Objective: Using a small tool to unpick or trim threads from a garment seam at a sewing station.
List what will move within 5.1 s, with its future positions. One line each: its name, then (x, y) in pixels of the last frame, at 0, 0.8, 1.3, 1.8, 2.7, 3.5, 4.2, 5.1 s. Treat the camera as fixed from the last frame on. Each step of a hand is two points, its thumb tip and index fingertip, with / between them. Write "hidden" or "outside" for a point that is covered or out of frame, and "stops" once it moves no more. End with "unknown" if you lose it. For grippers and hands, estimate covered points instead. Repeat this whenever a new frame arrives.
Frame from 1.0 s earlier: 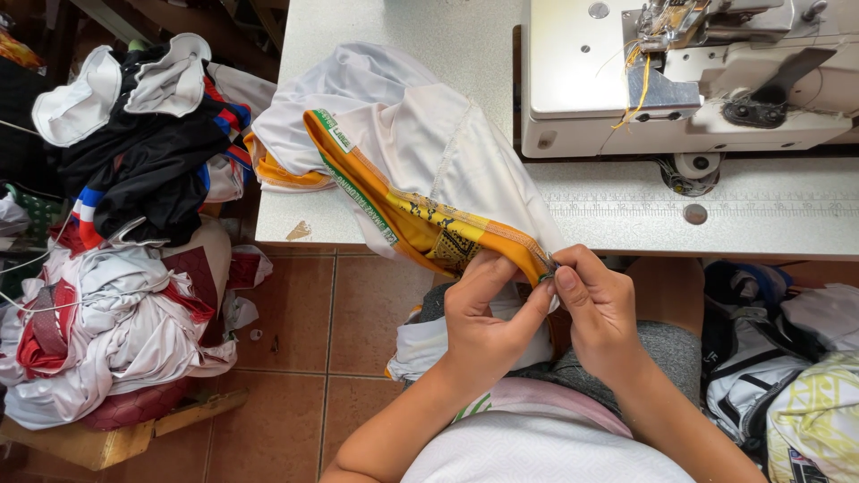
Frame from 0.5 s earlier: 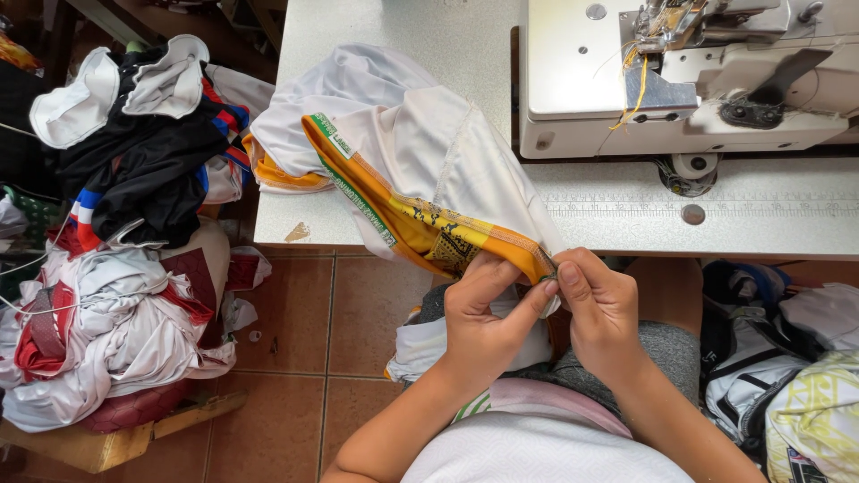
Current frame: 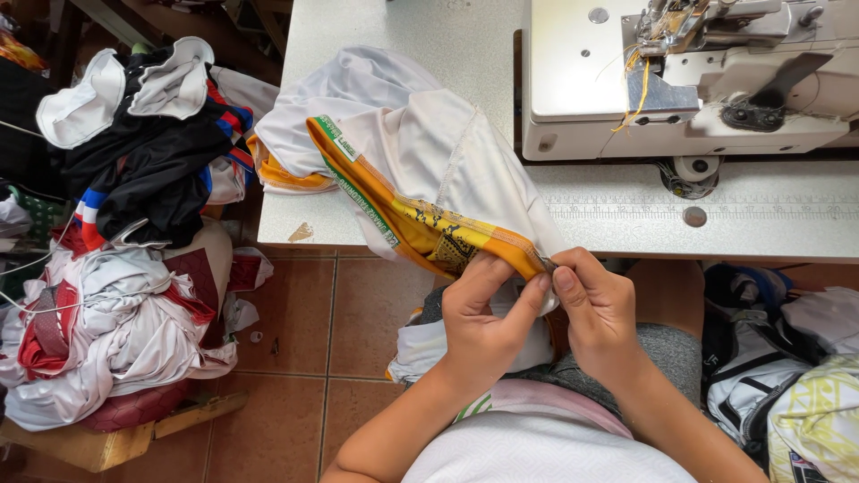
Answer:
left hand: (546, 275)/(539, 249) (552, 282)/(542, 252) (538, 275)/(530, 247) (537, 274)/(527, 245) (529, 270)/(521, 240) (548, 278)/(538, 253) (549, 280)/(533, 245) (545, 281)/(539, 261)

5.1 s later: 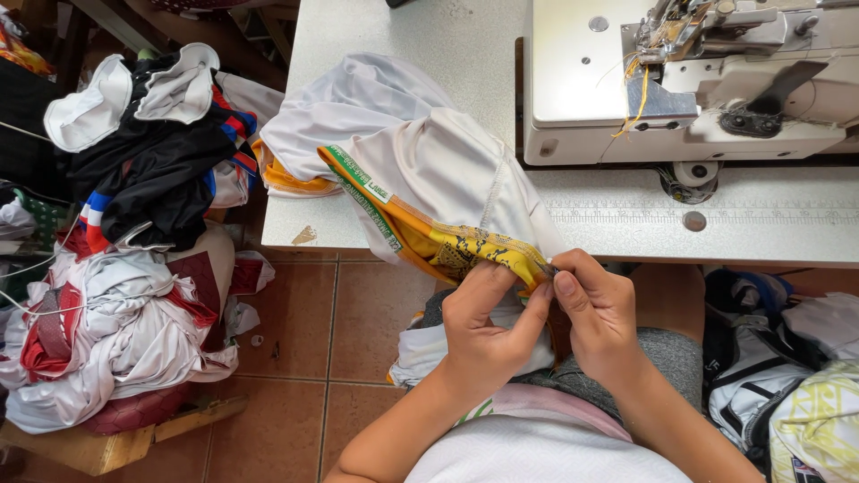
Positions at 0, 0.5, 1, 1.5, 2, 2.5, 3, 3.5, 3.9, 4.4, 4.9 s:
left hand: (546, 284)/(540, 263) (532, 279)/(533, 285) (537, 284)/(536, 270) (527, 279)/(530, 264) (537, 283)/(534, 260) (538, 285)/(536, 259) (548, 285)/(543, 288) (547, 284)/(544, 289) (542, 284)/(546, 288) (550, 285)/(555, 282) (552, 288)/(556, 285)

